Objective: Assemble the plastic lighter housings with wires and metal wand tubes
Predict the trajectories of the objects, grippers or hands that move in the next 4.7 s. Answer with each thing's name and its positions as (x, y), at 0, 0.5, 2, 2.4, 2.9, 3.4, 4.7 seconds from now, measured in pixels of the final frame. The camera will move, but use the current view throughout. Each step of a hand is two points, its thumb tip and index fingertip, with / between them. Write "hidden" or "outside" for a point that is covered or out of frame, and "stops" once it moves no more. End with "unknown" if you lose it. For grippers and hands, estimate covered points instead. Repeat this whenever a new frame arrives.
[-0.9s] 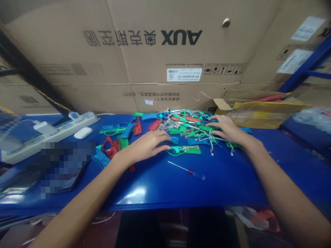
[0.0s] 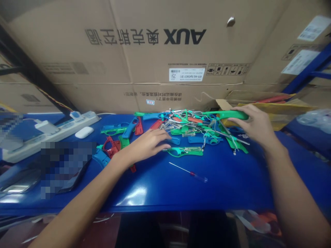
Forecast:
green housing half with tangled wires: (227, 115) (226, 118) (219, 118) (218, 117) (217, 118) (219, 122) (229, 123)
right hand: (230, 117)/(229, 110) (225, 120)/(226, 114) (220, 119)/(219, 114) (214, 122)/(212, 121) (221, 121)/(218, 115) (218, 124)/(216, 120) (204, 131)/(208, 132)

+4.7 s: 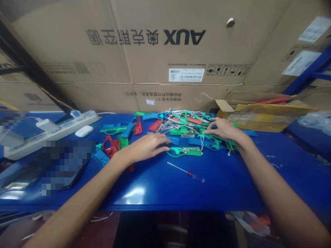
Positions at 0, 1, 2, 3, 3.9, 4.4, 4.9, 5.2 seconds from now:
green housing cover half: (199, 128) (200, 127) (210, 108) (185, 142) (184, 150) stops
left hand: (170, 149)/(173, 145) (170, 149)/(171, 145) (169, 148)/(171, 142) (169, 143)/(170, 141) (167, 153)/(165, 150) (167, 152)/(164, 151) (166, 152)/(164, 151) (171, 156)/(171, 148)
right hand: (203, 131)/(207, 132) (201, 130)/(208, 129) (213, 112)/(213, 108) (191, 149)/(187, 140) (189, 158)/(186, 150) (186, 157)/(185, 151) (185, 155)/(184, 151) (185, 155)/(185, 151)

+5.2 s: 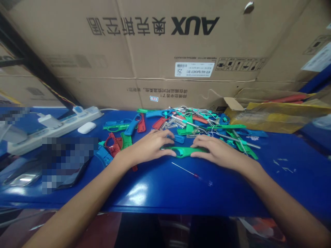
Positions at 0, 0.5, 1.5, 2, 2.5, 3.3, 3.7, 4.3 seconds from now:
green lighter housing with metal wand: (187, 154) (186, 152) (191, 146) (188, 141) (188, 140) (184, 141) stops
green housing cover half: (188, 151) (187, 149) (191, 143) (189, 138) (190, 138) (187, 140) (191, 144) (193, 143)
left hand: (176, 156)/(176, 148) (178, 154)/(176, 150) (181, 143)/(179, 145) (177, 141)/(176, 135) (174, 141)/(177, 136) (179, 147)/(178, 135) (179, 144)/(179, 138) (178, 142)/(179, 136)
right hand: (191, 155)/(190, 151) (191, 152)/(193, 150) (195, 144)/(197, 142) (191, 146)/(189, 142) (192, 144)/(189, 139) (190, 143)/(188, 138) (183, 150)/(181, 144) (186, 150)/(185, 141)

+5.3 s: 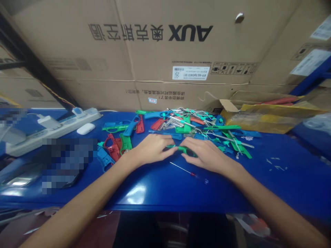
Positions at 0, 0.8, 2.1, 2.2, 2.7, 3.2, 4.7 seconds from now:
green housing cover half: (189, 150) (189, 150) (187, 152) (187, 152) (187, 152) (187, 153) (187, 157)
right hand: (184, 154)/(181, 150) (180, 152)/(178, 151) (180, 150)/(179, 149) (180, 150)/(179, 149) (179, 150)/(178, 150) (179, 151)/(178, 152) (181, 153)/(180, 152)

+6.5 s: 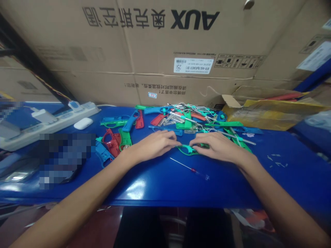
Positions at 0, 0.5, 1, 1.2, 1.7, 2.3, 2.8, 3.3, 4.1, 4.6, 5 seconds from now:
green housing cover half: (203, 145) (208, 138) (215, 129) (218, 125) (209, 133) (197, 128) (193, 128) (185, 142) (189, 138) (187, 140) (187, 140)
left hand: (175, 146)/(183, 147) (173, 147)/(180, 147) (174, 145)/(178, 146) (173, 144)/(177, 144) (170, 142)/(174, 143) (170, 142)/(169, 143) (170, 144)/(170, 144) (170, 143)/(169, 144) (172, 145)/(171, 141) (174, 143)/(176, 136) (172, 137)/(171, 138)
right hand: (195, 147)/(189, 147) (192, 151)/(190, 148) (202, 130)/(198, 116) (210, 123)/(205, 120) (200, 131)/(199, 127) (192, 132)/(193, 130) (193, 136)/(190, 128) (186, 146)/(181, 142) (187, 149)/(184, 134) (184, 150)/(180, 136) (189, 147)/(183, 138)

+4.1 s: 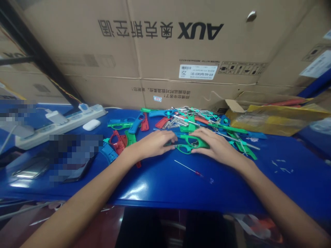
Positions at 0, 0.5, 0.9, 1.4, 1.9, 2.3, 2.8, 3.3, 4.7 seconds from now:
green lighter housing with metal wand: (190, 149) (189, 149) (190, 148) (192, 149) (192, 150) (192, 150) (190, 149) (190, 149) (191, 139)
left hand: (176, 148)/(176, 144) (179, 146)/(181, 139) (177, 140)/(175, 141) (177, 145)/(176, 144) (178, 147)/(176, 146) (177, 146)/(175, 145) (176, 145)/(175, 145) (176, 145)/(172, 146) (175, 136)/(177, 136)
right hand: (192, 152)/(188, 137) (188, 153)/(185, 139) (193, 150)/(188, 141) (193, 152)/(187, 144) (194, 153)/(187, 145) (193, 152)/(187, 144) (193, 150)/(186, 146) (192, 152)/(186, 146) (195, 143)/(195, 138)

